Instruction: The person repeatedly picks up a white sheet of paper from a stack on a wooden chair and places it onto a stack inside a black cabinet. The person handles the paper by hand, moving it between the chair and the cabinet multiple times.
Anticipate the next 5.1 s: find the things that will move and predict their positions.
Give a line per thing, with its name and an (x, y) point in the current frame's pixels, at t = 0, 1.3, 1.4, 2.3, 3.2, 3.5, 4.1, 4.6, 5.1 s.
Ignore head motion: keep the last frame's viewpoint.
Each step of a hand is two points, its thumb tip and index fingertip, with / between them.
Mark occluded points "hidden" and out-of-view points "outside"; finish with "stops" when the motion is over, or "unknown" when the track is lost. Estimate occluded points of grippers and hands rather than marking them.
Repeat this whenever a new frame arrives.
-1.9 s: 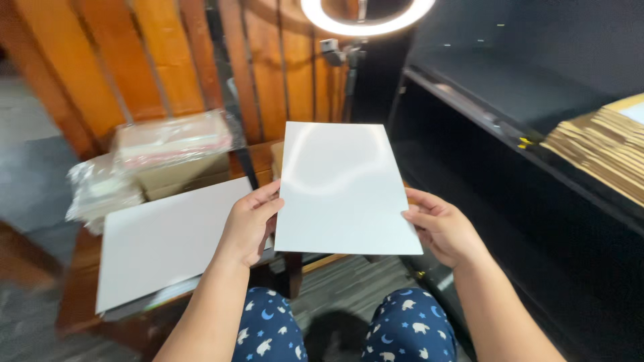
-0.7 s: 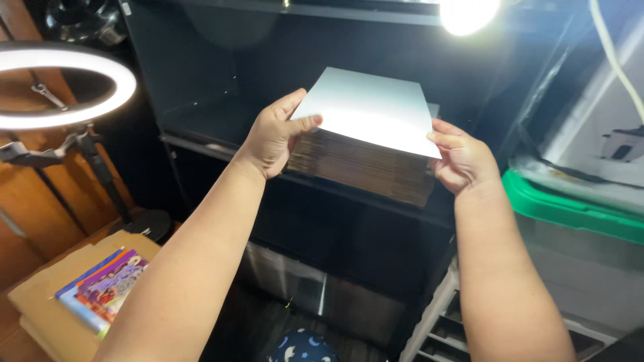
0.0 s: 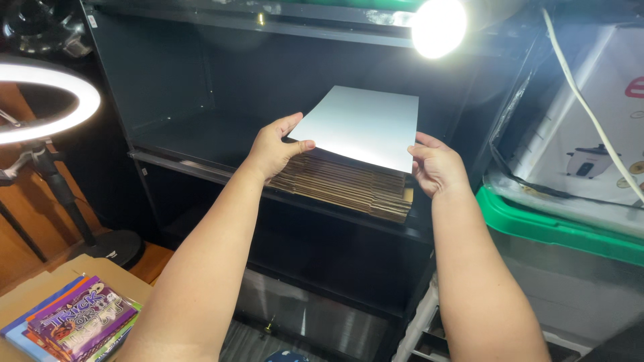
white sheet of paper: (364, 126) (360, 135) (360, 135) (359, 136) (358, 136) (361, 137) (342, 152) hidden hidden
left hand: (319, 144)/(300, 114) (315, 151)/(301, 130) (315, 151)/(301, 131) (309, 150)/(302, 136) (301, 150)/(303, 141) (292, 157)/(298, 142) (128, 340)/(117, 321) outside unknown
right hand: (407, 149)/(416, 135) (399, 154)/(408, 142) (399, 155)/(409, 142) (388, 167)/(398, 151) (389, 169)/(395, 162) (392, 171)/(397, 165) (238, 238)/(239, 236) outside outside

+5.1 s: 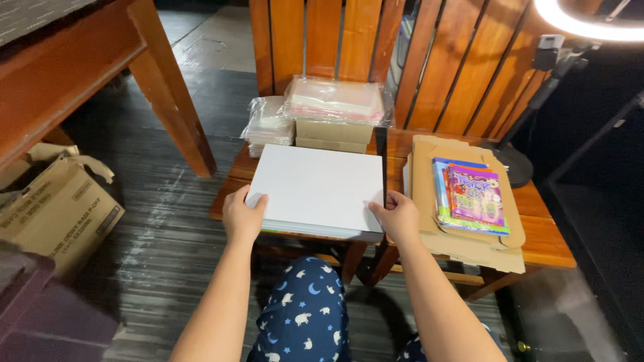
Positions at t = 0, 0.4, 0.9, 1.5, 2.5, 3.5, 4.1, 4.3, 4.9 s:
white sheet of paper: (319, 187) (316, 186) (317, 187) (315, 183) (316, 184) (357, 206) (357, 205) (358, 207) (411, 207)
left hand: (265, 199)/(248, 189) (266, 199)/(247, 188) (265, 195)/(249, 189) (251, 169)/(241, 172) (334, 221)/(321, 217) (313, 215)/(308, 206) (314, 218)/(308, 206) (315, 216)/(309, 204) (354, 207)/(352, 192)
right hand: (370, 206)/(386, 196) (369, 206)/(384, 198) (370, 208)/(384, 200) (370, 207)/(385, 200) (386, 199)/(395, 197) (415, 246)/(415, 235) (405, 224)/(409, 215) (403, 229)/(404, 214) (465, 243)/(467, 223)

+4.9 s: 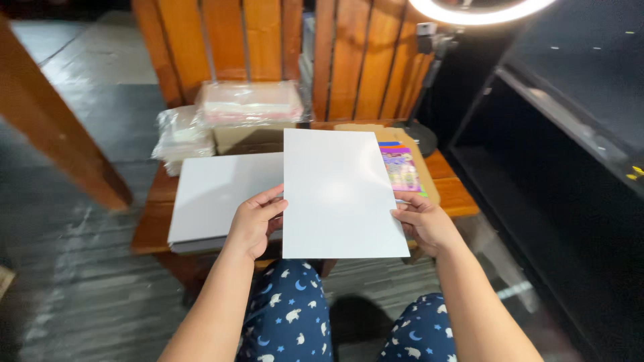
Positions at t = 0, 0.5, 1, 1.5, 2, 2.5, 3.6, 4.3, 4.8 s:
white sheet of paper: (339, 192) (546, 167) outside outside outside outside outside outside outside
left hand: (287, 203)/(282, 189) (436, 173)/(439, 143) outside outside outside outside outside outside outside
right hand: (391, 214)/(389, 196) (599, 222)/(604, 190) outside outside outside outside outside outside outside

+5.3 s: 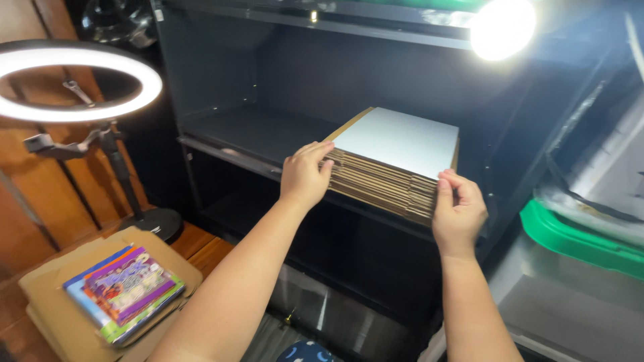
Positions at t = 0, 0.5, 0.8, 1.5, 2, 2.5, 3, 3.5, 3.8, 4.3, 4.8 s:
white sheet of paper: (401, 141) (375, 150) stops
left hand: (329, 164)/(334, 147) (208, 262)/(210, 251) outside outside outside outside outside outside outside outside outside
right hand: (443, 178)/(442, 177) (319, 208)/(318, 203) (195, 258)/(194, 253) outside outside outside outside outside outside outside outside

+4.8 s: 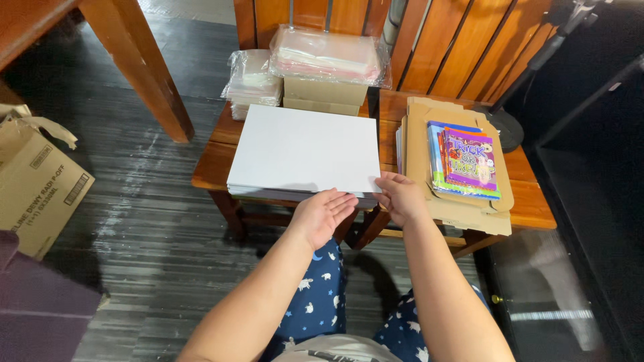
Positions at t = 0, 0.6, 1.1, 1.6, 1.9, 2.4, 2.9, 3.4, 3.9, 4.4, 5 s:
white sheet of paper: (307, 149) (307, 150) (320, 154) (356, 172) (353, 175) (347, 177) (351, 176) (355, 184) (443, 177) outside outside
left hand: (338, 190)/(345, 193) (273, 182)/(274, 185) (279, 180)/(280, 184) (314, 164)/(313, 165) (310, 184)/(306, 174) (308, 186)/(299, 178) (307, 193)/(300, 177) (305, 193)/(299, 176) (380, 168)/(377, 154) (615, 156)/(633, 137) outside
right hand: (375, 178)/(378, 174) (376, 178)/(378, 179) (384, 188)/(386, 188) (361, 236)/(365, 238) (323, 261)/(320, 261) (408, 187)/(409, 181) (404, 191)/(404, 181) (404, 205)/(402, 186) (503, 219)/(507, 195) outside unknown

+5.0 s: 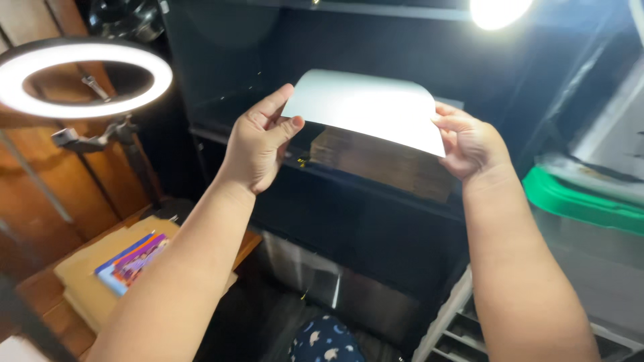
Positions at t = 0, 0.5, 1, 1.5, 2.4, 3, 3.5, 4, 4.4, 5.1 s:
white sheet of paper: (366, 108) (404, 115) (404, 118) (402, 118) (403, 118) (402, 119) (403, 119) (403, 118) (403, 119) (399, 124)
left hand: (302, 121)/(288, 90) (348, 117)/(338, 98) (346, 128)/(337, 115) (343, 131)/(339, 120) (342, 131)/(343, 125) (343, 131)/(344, 125) (343, 131)/(345, 126) (341, 133)/(340, 130) (337, 138)/(343, 128) (228, 241)/(222, 222)
right hand: (423, 118)/(422, 103) (454, 126)/(461, 118) (445, 132)/(455, 128) (449, 135)/(457, 128) (451, 124)/(454, 127) (445, 126)/(449, 134) (447, 129)/(449, 134) (454, 137)/(450, 131) (455, 137)/(451, 133) (341, 147)/(341, 142)

